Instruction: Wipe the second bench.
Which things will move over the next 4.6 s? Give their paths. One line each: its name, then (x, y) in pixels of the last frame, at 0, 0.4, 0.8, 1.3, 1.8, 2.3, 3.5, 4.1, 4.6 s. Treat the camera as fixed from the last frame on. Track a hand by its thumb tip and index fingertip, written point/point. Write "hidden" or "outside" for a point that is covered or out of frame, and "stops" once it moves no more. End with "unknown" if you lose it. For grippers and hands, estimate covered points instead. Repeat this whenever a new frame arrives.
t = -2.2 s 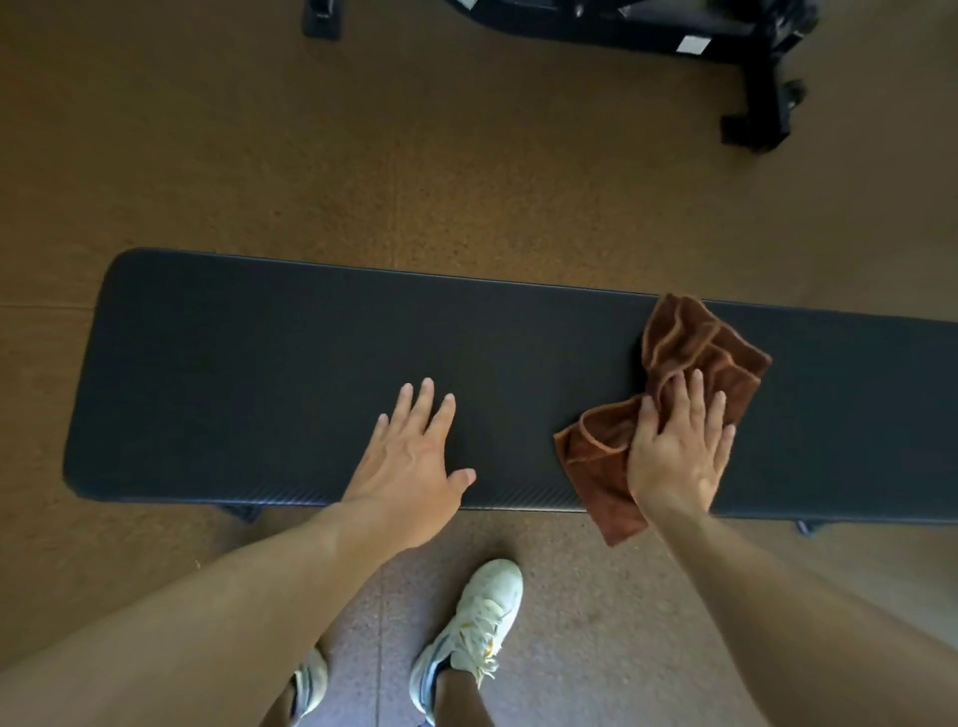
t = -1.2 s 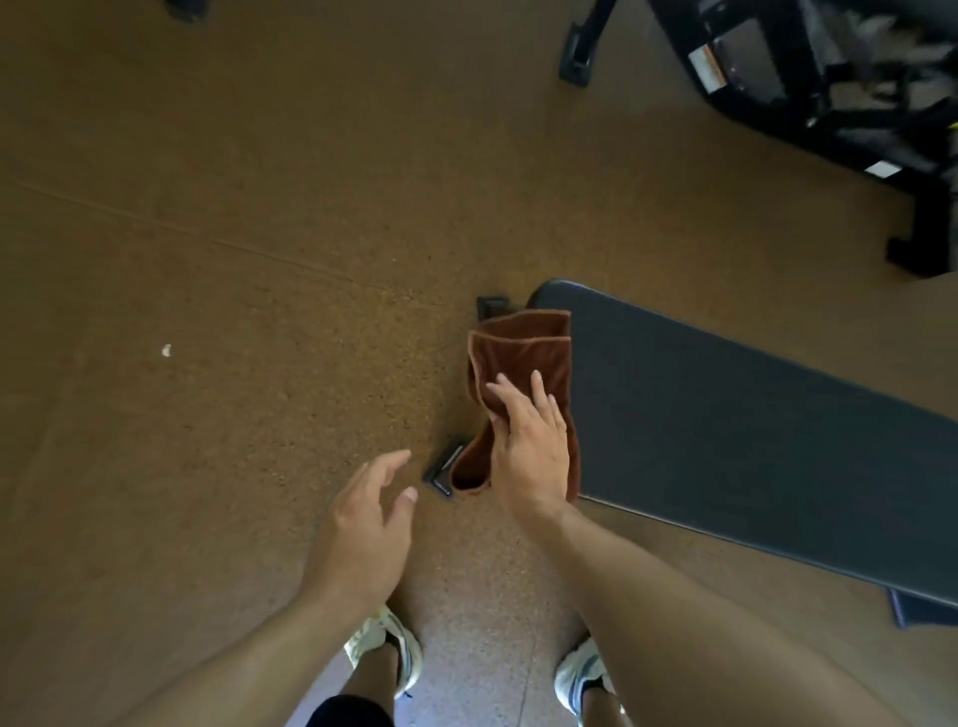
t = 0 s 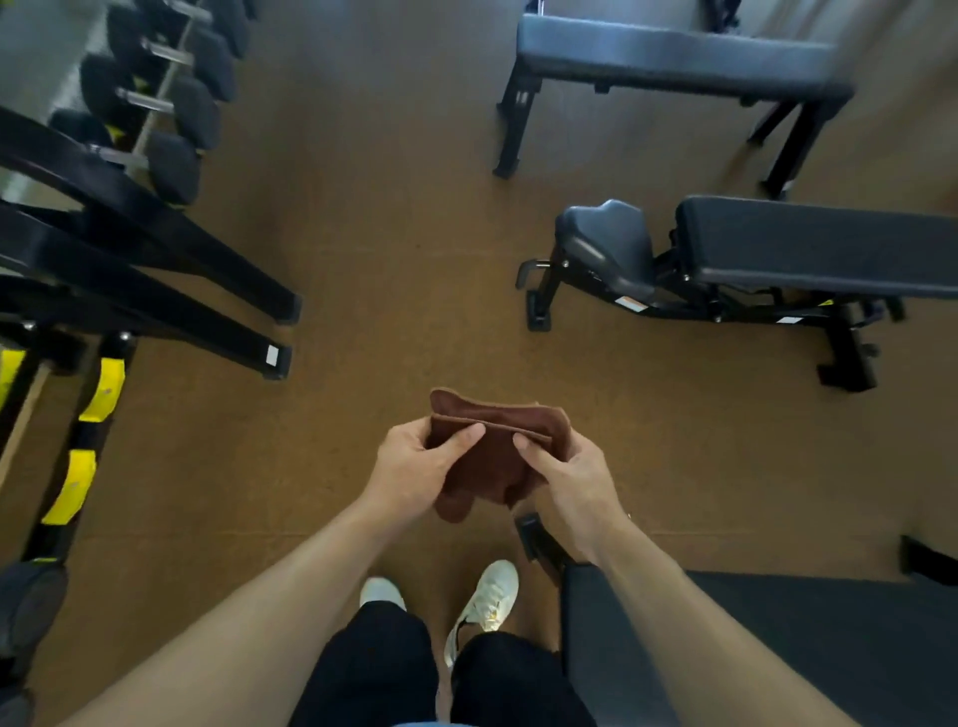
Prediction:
brown cleaning cloth: (494, 450) (502, 314) (589, 258) (660, 165) (616, 223) (603, 232) (632, 219) (615, 209) (573, 209)
left hand: (475, 428)/(479, 424) (475, 299)/(485, 294) (570, 228)/(559, 243) (636, 163)/(642, 159) (600, 219)/(602, 217) (564, 207)/(553, 203) (570, 199)/(561, 208) (571, 196)/(560, 205) (528, 208)/(511, 229)
right hand: (516, 437)/(517, 419) (524, 311)/(523, 312) (618, 242)/(617, 247) (673, 179)/(669, 176) (622, 240)/(619, 240) (593, 223)/(608, 222) (625, 212)/(636, 209) (615, 193)/(614, 206) (564, 200)/(570, 218)

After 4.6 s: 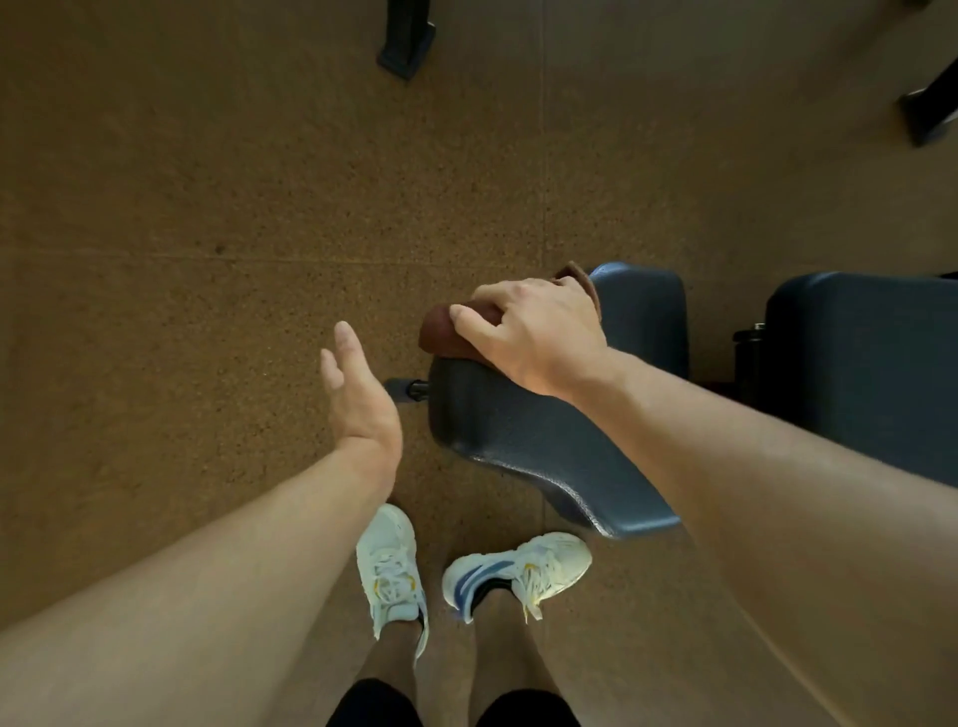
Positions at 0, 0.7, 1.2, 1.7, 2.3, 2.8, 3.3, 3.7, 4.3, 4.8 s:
brown cleaning cloth: (486, 318) (657, 470) (654, 292) (640, 292) (654, 298) (502, 367) (638, 505) (792, 638) outside (909, 465)
left hand: (341, 326)/(323, 344) (591, 329)/(543, 296) (580, 334)/(532, 307) (572, 335)/(528, 313) (576, 315)/(550, 263) (347, 362)/(320, 348) (577, 438)/(573, 335) (638, 511)/(636, 393) (893, 349)/(801, 304) (896, 265)/(767, 280)
right hand: (455, 301)/(479, 334) (641, 461)/(672, 436) (637, 278)/(650, 247) (611, 271)/(628, 233) (637, 271)/(649, 251) (423, 400)/(436, 362) (592, 522)/(642, 486) (785, 665)/(828, 612) (886, 405)/(916, 351) (863, 524)/(858, 445)

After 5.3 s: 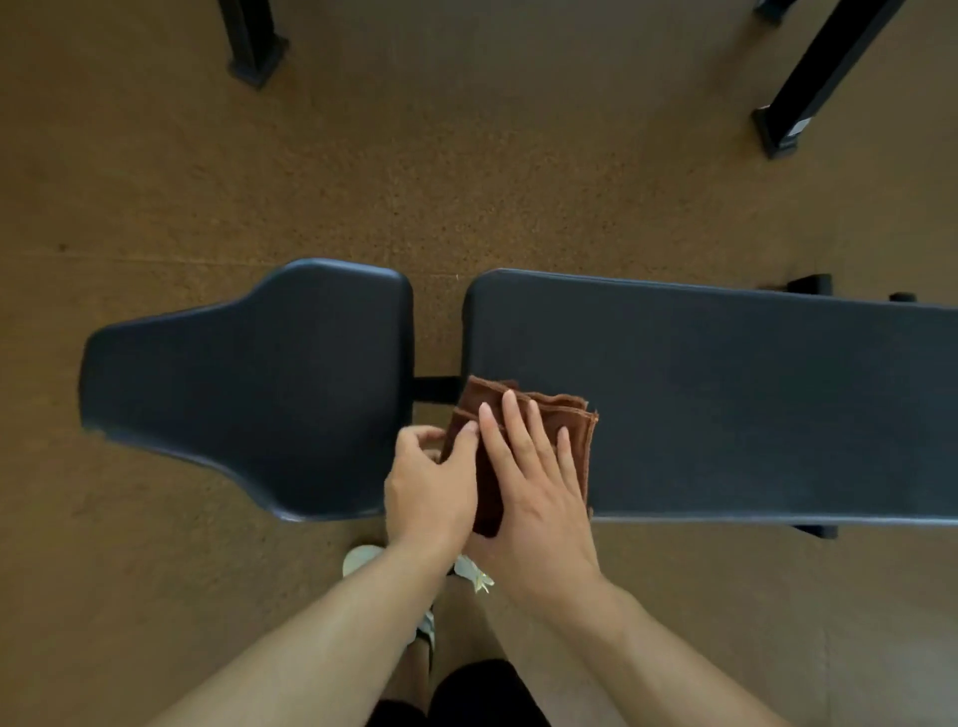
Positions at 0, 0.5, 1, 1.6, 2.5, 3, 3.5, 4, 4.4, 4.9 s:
brown cleaning cloth: (519, 447) (504, 445) (538, 399) (538, 400) (654, 316) (635, 304) (615, 475) (752, 369) (774, 346) (846, 444)
left hand: (465, 418)/(453, 430) (485, 383)/(459, 384) (472, 457)/(413, 410) (454, 441)/(424, 397) (596, 513)/(561, 389) (600, 513)/(563, 393) (546, 584)/(492, 517) (691, 527)/(616, 427) (692, 541)/(613, 431) (694, 538)/(620, 432)
right hand: (444, 513)/(487, 405) (539, 452)/(503, 387) (557, 468)/(531, 409) (474, 400)/(498, 336) (611, 306)/(627, 254) (593, 285)/(609, 239) (559, 510)/(571, 440) (707, 373)/(731, 320) (727, 343)/(747, 294) (803, 434)/(825, 387)

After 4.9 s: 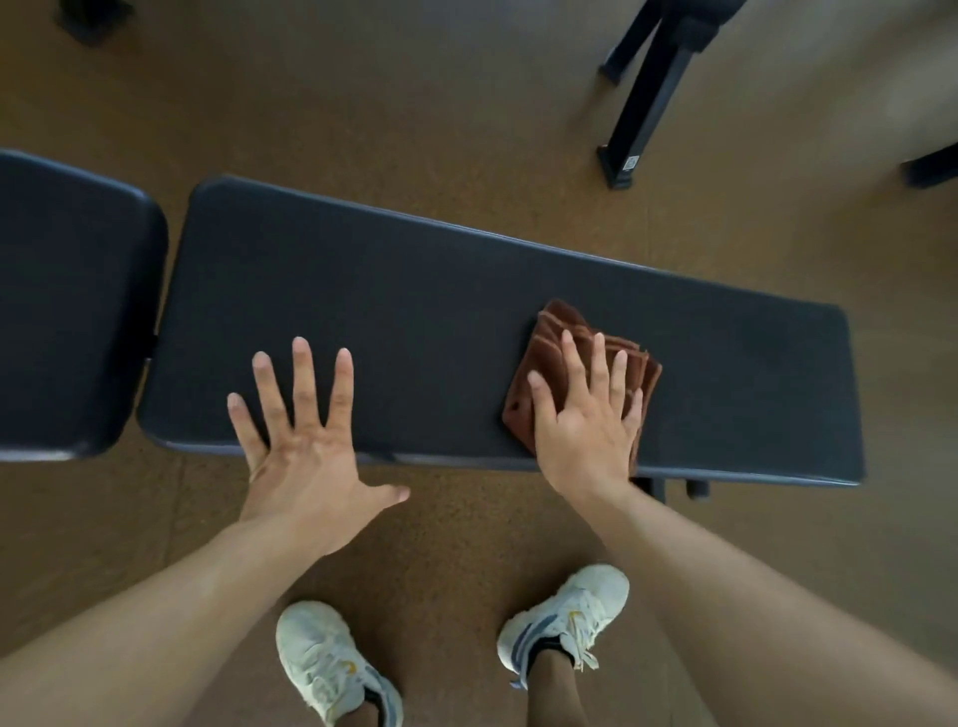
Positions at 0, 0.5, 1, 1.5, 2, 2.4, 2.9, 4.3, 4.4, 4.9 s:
brown cleaning cloth: (581, 384) (633, 418) (727, 419) (776, 411) (820, 345) (831, 348) (876, 458) (918, 458) (853, 434) (810, 396)
left hand: (420, 478)/(323, 346) (578, 464)/(556, 351) (670, 374)/(650, 311) (732, 349)/(686, 301) (791, 310)/(757, 267) (830, 333)/(776, 287) (854, 348)/(777, 291) (801, 459)/(823, 420) (766, 436)/(769, 387) (755, 415)/(728, 370)
right hand: (538, 371)/(568, 331) (591, 425)/(610, 380) (688, 425)/(695, 381) (735, 403)/(751, 364) (789, 333)/(802, 306) (806, 333)/(821, 308) (885, 468)/(888, 444) outside (912, 399)/(955, 392) (814, 355)/(848, 344)

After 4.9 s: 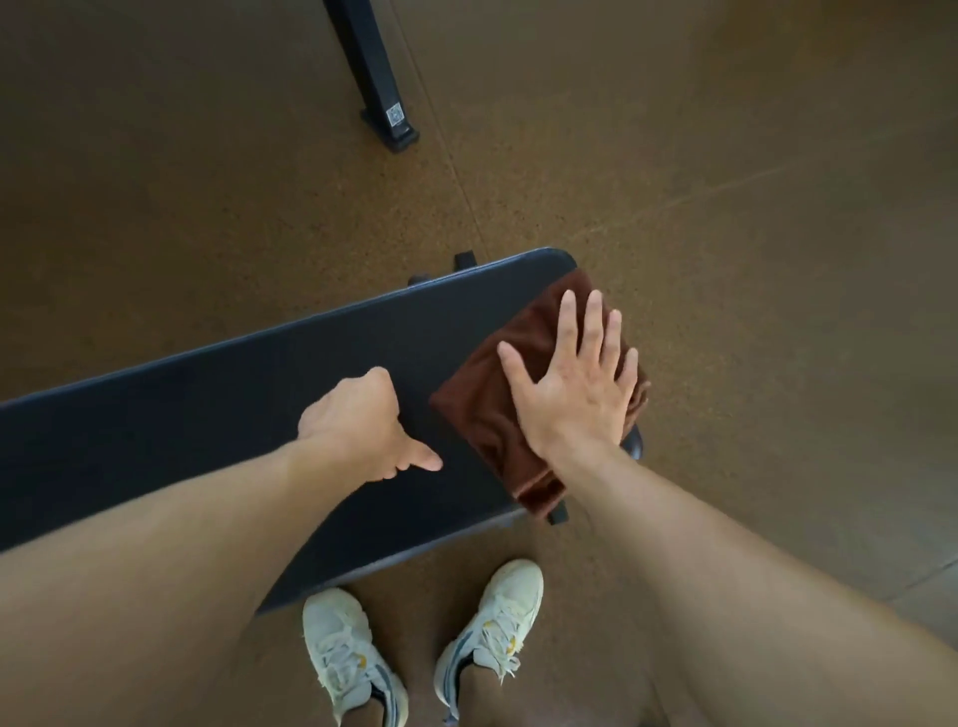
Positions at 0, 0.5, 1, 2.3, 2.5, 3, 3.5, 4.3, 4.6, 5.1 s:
brown cleaning cloth: (536, 390) (557, 408) (518, 401) (538, 350) (569, 388) (413, 429) outside (474, 448) (395, 507) outside
left hand: (443, 460)/(395, 417) (443, 467)/(394, 415) (402, 461)/(378, 416) (494, 497)/(472, 320) (493, 499)/(461, 321) (170, 472)/(158, 381) outside (203, 600)/(171, 454) (151, 603)/(142, 485) outside
right hand: (511, 343)/(575, 296) (512, 454)/(524, 392) (486, 358)/(542, 319) (520, 312)/(538, 257) (584, 335)/(608, 298) (370, 411)/(415, 359) outside (433, 448)/(477, 402) (352, 504)/(405, 460) outside

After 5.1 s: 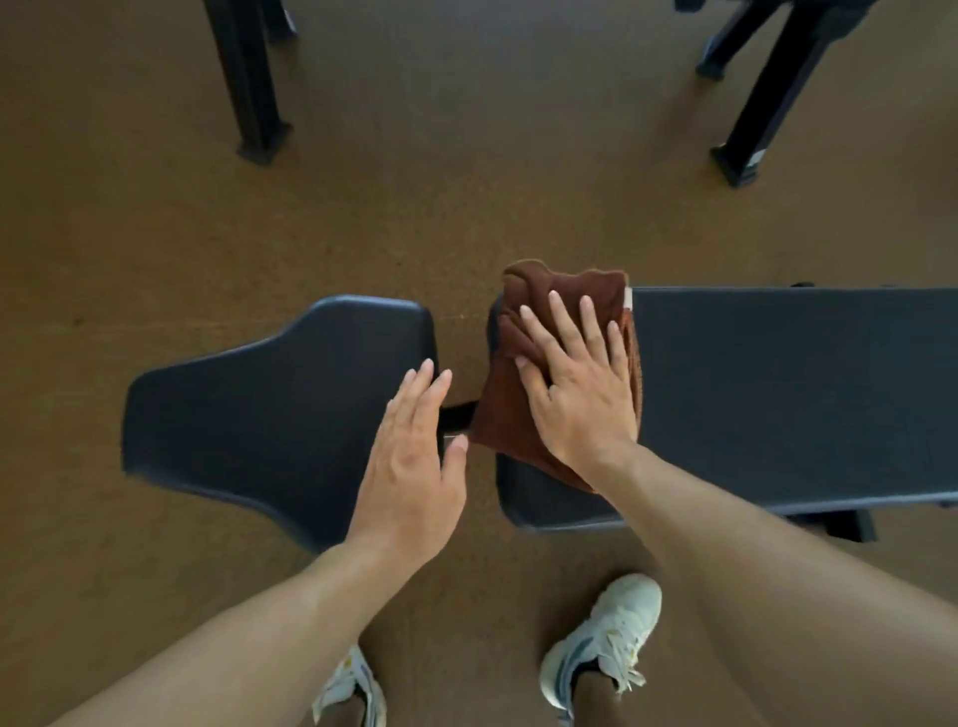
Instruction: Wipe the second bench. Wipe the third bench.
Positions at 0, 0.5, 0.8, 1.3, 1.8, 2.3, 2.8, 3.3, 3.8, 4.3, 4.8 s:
brown cleaning cloth: (558, 370) (362, 496) (374, 483) (216, 392) (381, 473) (311, 409) outside outside outside outside outside
left hand: (462, 435)/(447, 364) (330, 445)/(347, 436) (326, 469)/(329, 469) (112, 448)/(74, 435) (258, 367)/(208, 340) (242, 349)/(215, 344) outside outside outside outside outside
right hand: (526, 357)/(527, 305) (428, 440)/(403, 433) (436, 472)/(442, 446) (143, 389)/(187, 335) (403, 434)/(452, 417) (245, 468)/(272, 414) outside outside outside outside outside

